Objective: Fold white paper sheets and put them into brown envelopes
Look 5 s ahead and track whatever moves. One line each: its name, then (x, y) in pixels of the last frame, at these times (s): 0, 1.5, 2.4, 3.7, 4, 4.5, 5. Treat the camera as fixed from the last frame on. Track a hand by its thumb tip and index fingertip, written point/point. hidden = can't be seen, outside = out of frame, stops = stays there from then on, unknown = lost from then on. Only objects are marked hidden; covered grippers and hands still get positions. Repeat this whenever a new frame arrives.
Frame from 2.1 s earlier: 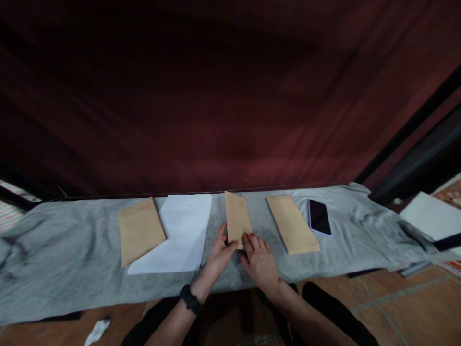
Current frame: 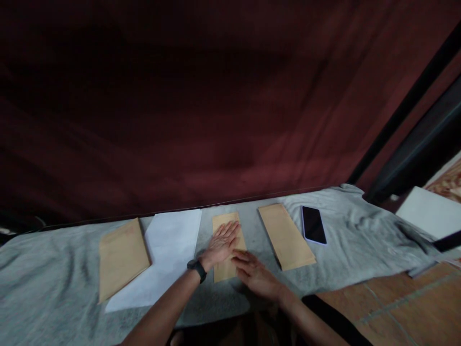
left hand: (237, 239)/(241, 227) (250, 310)/(247, 272) (240, 304)/(239, 272) (243, 239)/(242, 227) (243, 266)/(246, 249) (233, 301)/(238, 278) (236, 279)/(236, 263)
right hand: (238, 269)/(229, 263) (230, 232)/(234, 220) (245, 296)/(242, 272) (243, 300)/(240, 280) (242, 301)/(240, 277) (248, 293)/(242, 274) (250, 258)/(244, 261)

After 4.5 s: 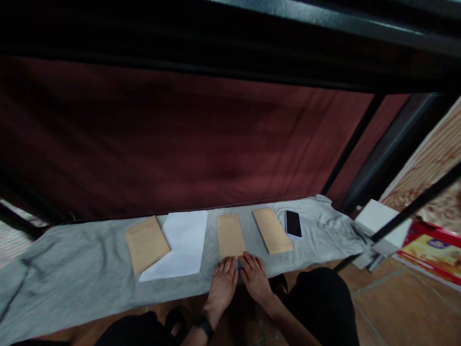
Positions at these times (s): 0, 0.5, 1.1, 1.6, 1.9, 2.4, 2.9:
left hand: (234, 272)/(237, 259) (236, 259)/(236, 249) (229, 246)/(226, 253) unknown
right hand: (245, 268)/(240, 257) (248, 240)/(242, 245) (246, 246)/(244, 246) (242, 266)/(237, 253) (237, 270)/(236, 256) (240, 269)/(237, 253) (242, 270)/(238, 254)

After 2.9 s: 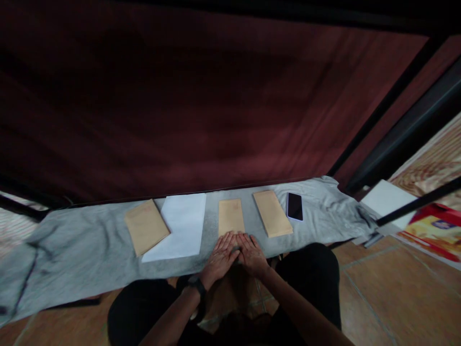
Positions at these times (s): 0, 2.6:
left hand: (237, 252)/(237, 237) (227, 234)/(225, 232)

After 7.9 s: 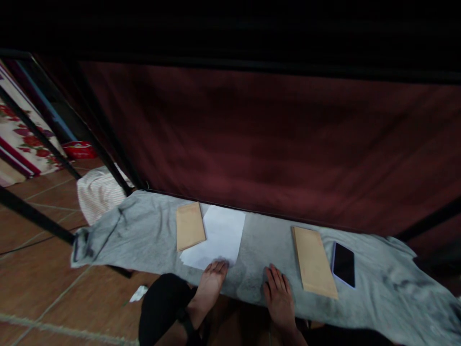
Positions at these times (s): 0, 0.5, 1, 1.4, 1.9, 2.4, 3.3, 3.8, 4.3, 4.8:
white paper sheet: (246, 245) (261, 251) stops
right hand: (265, 286)/(265, 270) (279, 273)/(276, 272) (283, 271)/(282, 264) (275, 271)/(275, 255) (267, 241)/(267, 231) (270, 233)/(274, 225) (272, 268)/(276, 254) (264, 279)/(265, 262) (278, 291)/(281, 273) (268, 250)/(266, 239)

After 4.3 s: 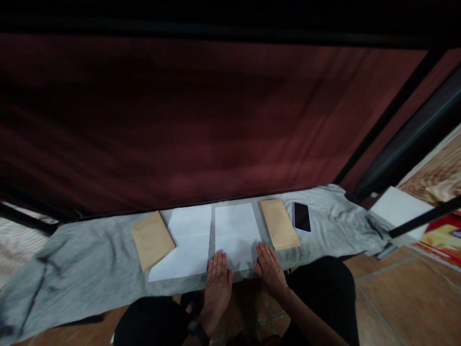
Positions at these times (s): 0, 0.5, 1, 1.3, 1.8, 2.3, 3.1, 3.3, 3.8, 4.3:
white paper sheet: (238, 234) (236, 235) (236, 236) (236, 238) (235, 236) (237, 234) (239, 248) (239, 249) (240, 242) (238, 232)
left hand: (230, 270)/(227, 253) (234, 232)/(235, 221) (229, 224)/(225, 214) (232, 217)/(231, 208) (225, 241)/(221, 230) (221, 261)/(214, 251) (217, 276)/(215, 272) (215, 283)/(212, 267) (222, 257)/(222, 256) (219, 242)/(216, 233)
right hand: (255, 263)/(255, 247) (240, 232)/(238, 223) (244, 222)/(245, 213) (237, 215)/(237, 208) (242, 225)/(243, 215) (258, 273)/(250, 256) (270, 273)/(256, 267) (267, 271)/(258, 267) (263, 249)/(260, 249) (260, 236)/(259, 227)

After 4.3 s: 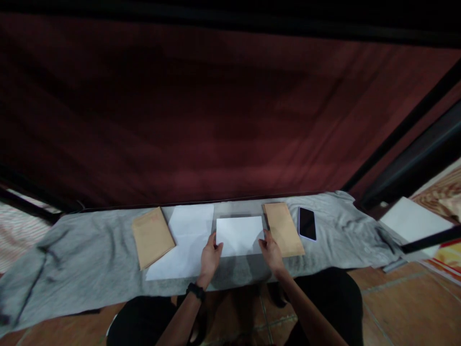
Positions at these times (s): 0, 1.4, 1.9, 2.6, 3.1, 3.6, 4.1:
left hand: (220, 244)/(217, 234) (237, 234)/(237, 225) (232, 235)/(228, 223) (238, 244)/(236, 231) (228, 261)/(223, 245) (231, 270)/(229, 253) (236, 243)/(239, 229)
right hand: (262, 241)/(262, 231) (241, 234)/(238, 224) (249, 233)/(253, 222) (245, 251)/(245, 238) (255, 255)/(259, 240) (254, 264)/(255, 248) (244, 241)/(241, 231)

